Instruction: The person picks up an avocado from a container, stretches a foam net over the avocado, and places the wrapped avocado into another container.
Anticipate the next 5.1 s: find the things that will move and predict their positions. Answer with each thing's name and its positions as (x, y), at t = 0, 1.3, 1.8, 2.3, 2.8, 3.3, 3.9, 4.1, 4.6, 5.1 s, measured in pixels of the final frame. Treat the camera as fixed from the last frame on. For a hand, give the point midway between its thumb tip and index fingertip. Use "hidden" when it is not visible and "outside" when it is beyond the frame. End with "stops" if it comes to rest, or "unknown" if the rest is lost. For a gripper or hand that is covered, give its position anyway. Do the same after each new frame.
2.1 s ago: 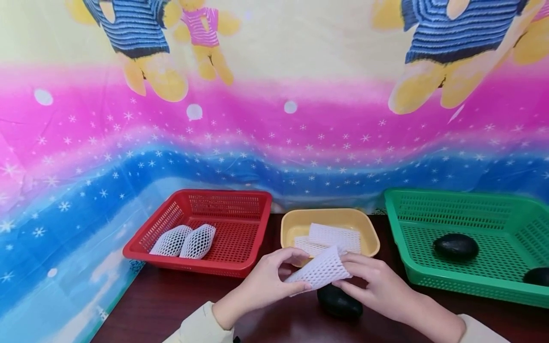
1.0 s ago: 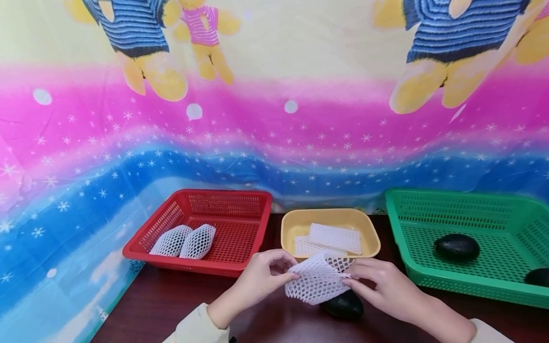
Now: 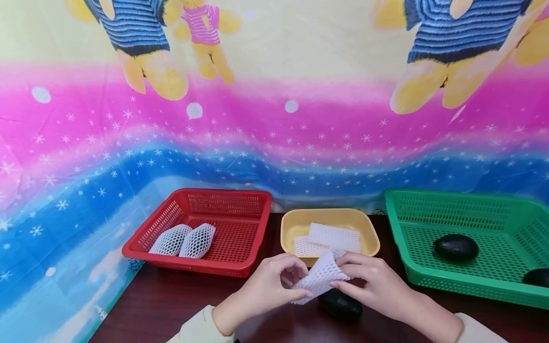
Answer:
white foam net: (322, 276) (315, 278) (318, 277) (313, 280) (310, 279) (308, 281) (300, 276) (295, 274) (292, 278) (290, 280)
left hand: (312, 285) (301, 270) (306, 279) (308, 279) (302, 274) (318, 285) (308, 281) (301, 281) (294, 284) (292, 286)
right hand: (335, 285) (340, 288) (339, 285) (334, 294) (336, 293) (330, 297) (331, 282) (336, 281) (343, 297) (337, 301)

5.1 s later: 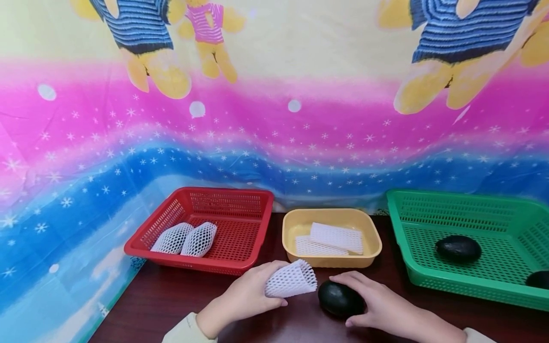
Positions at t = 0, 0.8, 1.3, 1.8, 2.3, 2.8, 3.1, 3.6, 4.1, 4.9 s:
white foam net: (292, 279) (292, 281) (298, 286) (301, 286) (307, 286) (311, 286) (310, 286) (315, 288) (318, 293) (322, 299)
dark avocado: (341, 299) (345, 296) (349, 280) (346, 284) (345, 285) (341, 288) (338, 288) (336, 289) (332, 293) (326, 297)
left hand: (293, 286) (292, 290) (297, 294) (301, 293) (308, 289) (315, 287) (315, 287) (319, 289) (325, 296) (327, 302)
right hand: (339, 301) (342, 296) (349, 283) (344, 286) (341, 288) (338, 287) (339, 289) (344, 293) (341, 296) (339, 301)

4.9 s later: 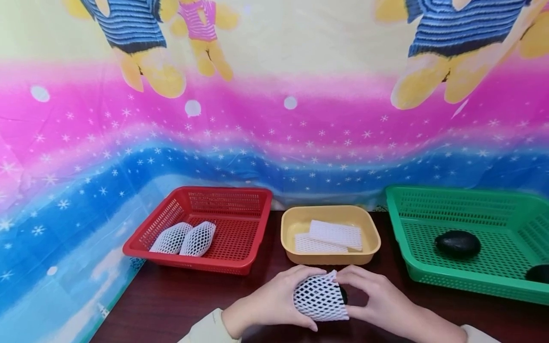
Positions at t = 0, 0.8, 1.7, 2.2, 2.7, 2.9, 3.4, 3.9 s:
white foam net: (321, 296) (318, 289) (319, 288) (314, 277) (288, 240) (264, 224) (234, 220) (231, 232)
dark avocado: (323, 295) (313, 288) (313, 288) (308, 277) (282, 244) (259, 228) (230, 223) (228, 234)
left hand: (326, 300) (319, 290) (319, 293) (316, 278) (289, 241) (267, 226) (234, 221) (233, 232)
right hand: (337, 299) (343, 291) (332, 290) (339, 275) (364, 249) (384, 236) (419, 225) (435, 227)

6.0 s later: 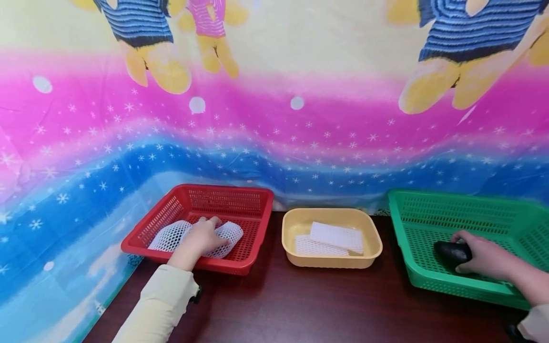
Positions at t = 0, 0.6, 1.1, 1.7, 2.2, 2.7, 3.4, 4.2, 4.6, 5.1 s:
dark avocado: (454, 253) (454, 241) (454, 237) (430, 257) (397, 277) (372, 290) (350, 303) (341, 302) stops
white foam net: (336, 237) (336, 237) (336, 237) (336, 237) (336, 237) (336, 237) (336, 237) (340, 237) (340, 233) (340, 225)
left hand: (227, 234) (225, 219) (225, 211) (246, 206) (274, 208) (300, 213) (333, 227) (331, 235) (326, 228) (326, 223)

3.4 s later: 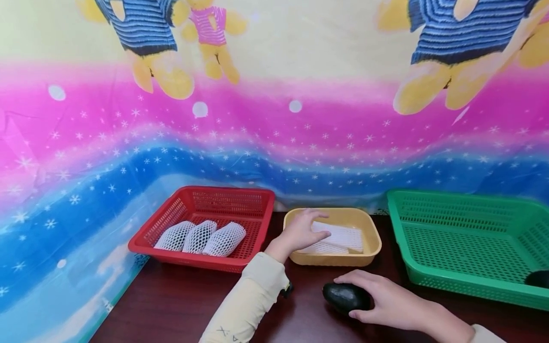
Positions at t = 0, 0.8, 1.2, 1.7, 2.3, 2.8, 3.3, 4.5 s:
dark avocado: (347, 297) (339, 297) (339, 296) (338, 296) (338, 297) (336, 299) stops
white foam net: (338, 236) (340, 236) (340, 232) (339, 224) (340, 225) (335, 228) (332, 233) (319, 252)
left hand: (333, 226) (332, 234) (326, 227) (326, 222) (324, 225) (319, 228) (316, 232) (302, 252)
right hand: (343, 299) (334, 299) (334, 296) (335, 297) (335, 296) (335, 298) (343, 284) (351, 264)

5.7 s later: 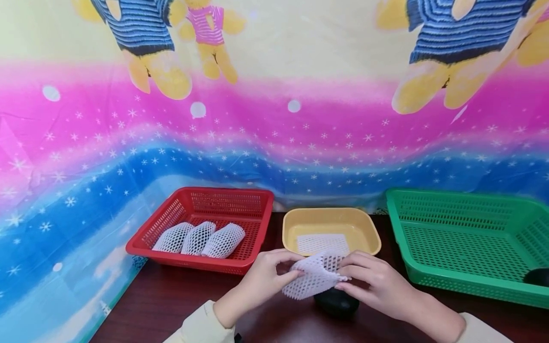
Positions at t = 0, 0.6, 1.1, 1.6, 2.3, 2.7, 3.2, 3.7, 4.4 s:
white foam net: (315, 274) (316, 280) (318, 280) (312, 284) (313, 283) (309, 279) (304, 277) (286, 269) (285, 275)
left hand: (309, 269) (301, 271) (317, 284) (304, 278) (304, 282) (315, 280) (311, 280) (290, 274) (286, 281)
right hand: (340, 285) (346, 291) (336, 295) (341, 292) (341, 291) (331, 290) (325, 283) (336, 275) (339, 296)

